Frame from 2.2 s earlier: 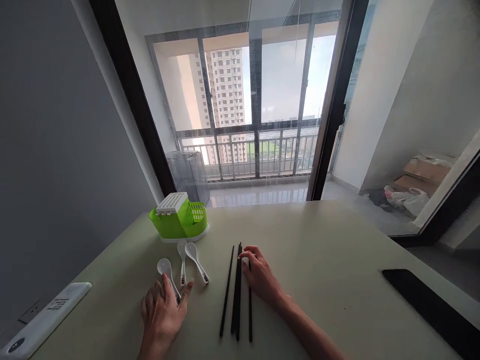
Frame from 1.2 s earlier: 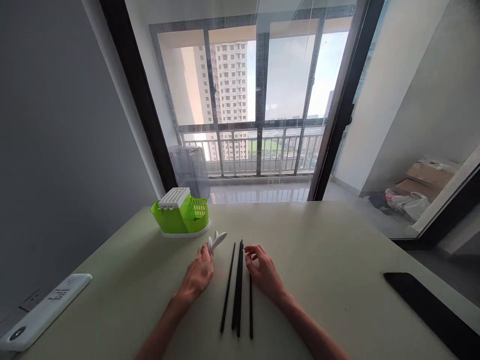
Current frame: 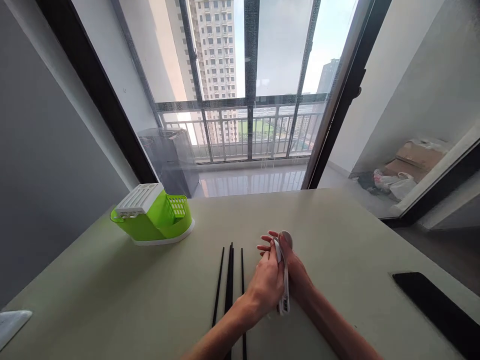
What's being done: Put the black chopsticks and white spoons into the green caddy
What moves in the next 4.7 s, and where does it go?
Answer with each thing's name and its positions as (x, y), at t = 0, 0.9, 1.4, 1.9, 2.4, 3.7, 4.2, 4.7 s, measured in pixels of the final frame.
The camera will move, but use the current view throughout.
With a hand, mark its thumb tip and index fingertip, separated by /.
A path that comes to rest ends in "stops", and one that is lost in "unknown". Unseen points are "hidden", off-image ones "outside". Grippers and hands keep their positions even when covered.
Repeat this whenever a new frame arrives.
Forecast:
green utensil caddy: (152, 216) (152, 216) (152, 216) (162, 217) (170, 215) (255, 210) stops
white spoon: (287, 272) (288, 248) (293, 274) (288, 285) (287, 294) (291, 304) (287, 302) (287, 302)
white spoon: (280, 272) (284, 247) (289, 275) (279, 286) (276, 296) (278, 304) stops
white spoon: (283, 272) (286, 247) (292, 275) (283, 286) (281, 296) (285, 305) stops
right hand: (283, 236)/(271, 234) (278, 237)/(277, 234) (280, 238)/(279, 236) (271, 250)/(272, 240) (267, 258)/(266, 247) (268, 262)/(263, 252) (267, 262)/(261, 253) (267, 257)/(261, 252)

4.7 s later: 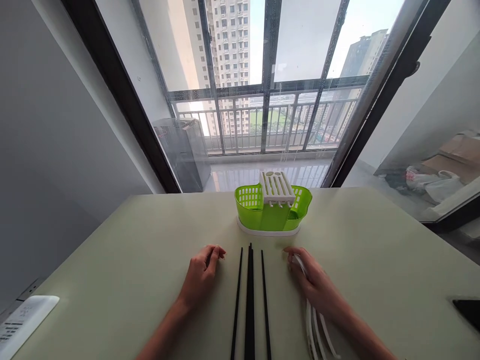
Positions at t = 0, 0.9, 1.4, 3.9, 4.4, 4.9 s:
left hand: (220, 249)/(225, 256) (223, 250)/(228, 259) (224, 251)/(228, 259) (228, 275)/(225, 286) stops
right hand: (293, 262)/(285, 255) (294, 262)/(283, 257) (294, 262)/(284, 257) (267, 326)/(270, 333) (265, 317)/(271, 329) (266, 302)/(266, 311)

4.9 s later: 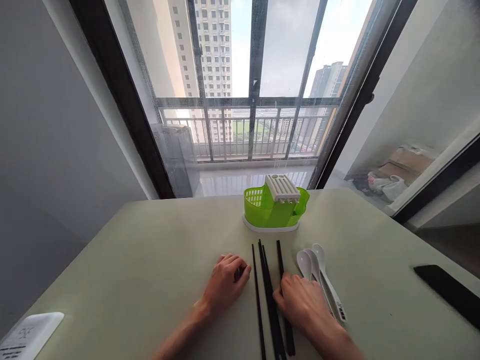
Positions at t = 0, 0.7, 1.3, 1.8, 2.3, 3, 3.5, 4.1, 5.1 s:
pair of black chopsticks: (284, 295) (284, 282) (246, 239) (247, 244) (291, 161) (261, 185) stops
pair of black chopsticks: (270, 299) (270, 299) (270, 299) (270, 299) (270, 299) (270, 299) (270, 299) (270, 286) (278, 276)
left hand: (249, 266)/(246, 277) (250, 264)/(248, 274) (245, 260)/(248, 256) (246, 257)/(252, 254) (243, 256)/(235, 239) (239, 253)/(238, 252) (241, 251)/(242, 256) (243, 250)/(242, 258) (245, 254)/(244, 261)
right hand: (284, 285)/(285, 294) (284, 271)/(289, 288) (247, 249)/(251, 258) (246, 230)/(251, 239) (306, 135)/(301, 151) (262, 159)/(266, 156) (274, 274)/(288, 281) (271, 278)/(277, 285) (272, 257)/(273, 263)

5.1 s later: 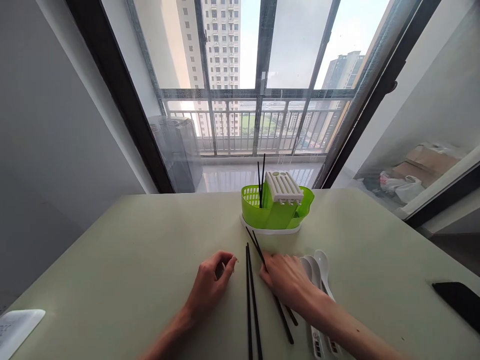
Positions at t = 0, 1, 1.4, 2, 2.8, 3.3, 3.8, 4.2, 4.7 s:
pair of black chopsticks: (273, 284) (236, 238) (240, 241) (264, 167) (260, 182) stops
pair of black chopsticks: (252, 301) (252, 301) (252, 301) (252, 301) (252, 301) (252, 301) (259, 305) (251, 270) (247, 250)
left hand: (237, 260)/(236, 266) (237, 262)/(242, 257) (239, 265)/(241, 261) (238, 266)/(237, 262) (237, 263)/(237, 265) (243, 269)/(238, 277) (228, 255)/(231, 264) (233, 261)/(236, 272) (243, 276)/(246, 268)
right hand: (268, 264)/(268, 270) (236, 251)/(236, 256) (244, 226)/(244, 229) (269, 137)/(274, 143) (260, 156)/(263, 146) (246, 227)/(247, 229) (247, 265)/(249, 261) (238, 233)/(246, 246) (245, 246)/(243, 251)

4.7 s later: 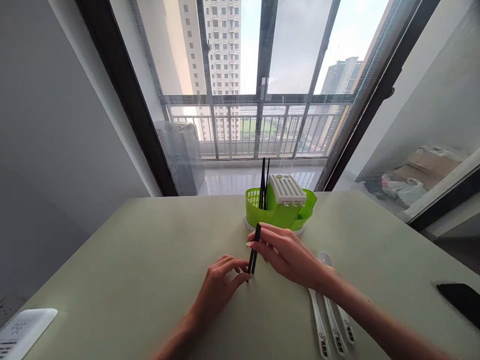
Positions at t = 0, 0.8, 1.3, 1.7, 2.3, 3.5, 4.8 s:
pair of black chopsticks: (253, 250) (259, 254) (272, 171) (262, 186) (264, 177) stops
white spoon: (337, 302) (337, 302) (337, 302) (337, 302) (337, 302) (355, 289) (284, 198)
left hand: (249, 275)/(252, 268) (253, 281)/(254, 281) (246, 268)/(248, 269) (247, 269)/(249, 272) (247, 267)/(248, 273) (264, 268)/(263, 264) (281, 199)/(276, 194)
right hand: (253, 244)/(251, 250) (261, 239)/(267, 251) (280, 143)/(281, 155) (258, 172)/(263, 179) (315, 217)/(314, 217) (361, 319)/(356, 329) (379, 336)/(370, 344)

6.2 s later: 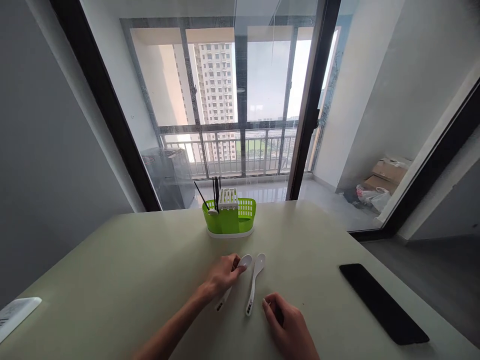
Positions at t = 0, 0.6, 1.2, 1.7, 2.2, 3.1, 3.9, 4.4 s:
white spoon: (235, 279) (181, 198) (202, 208) (204, 212) stops
white spoon: (254, 281) (254, 281) (254, 281) (254, 281) (256, 282) (170, 209) (167, 213) (167, 207)
left hand: (248, 267)/(243, 270) (178, 192)/(180, 191) (203, 208)/(205, 206) (195, 223)/(194, 213) (268, 272)/(259, 253) (174, 186)/(167, 177) (161, 189)/(157, 191) (151, 187)/(149, 192)

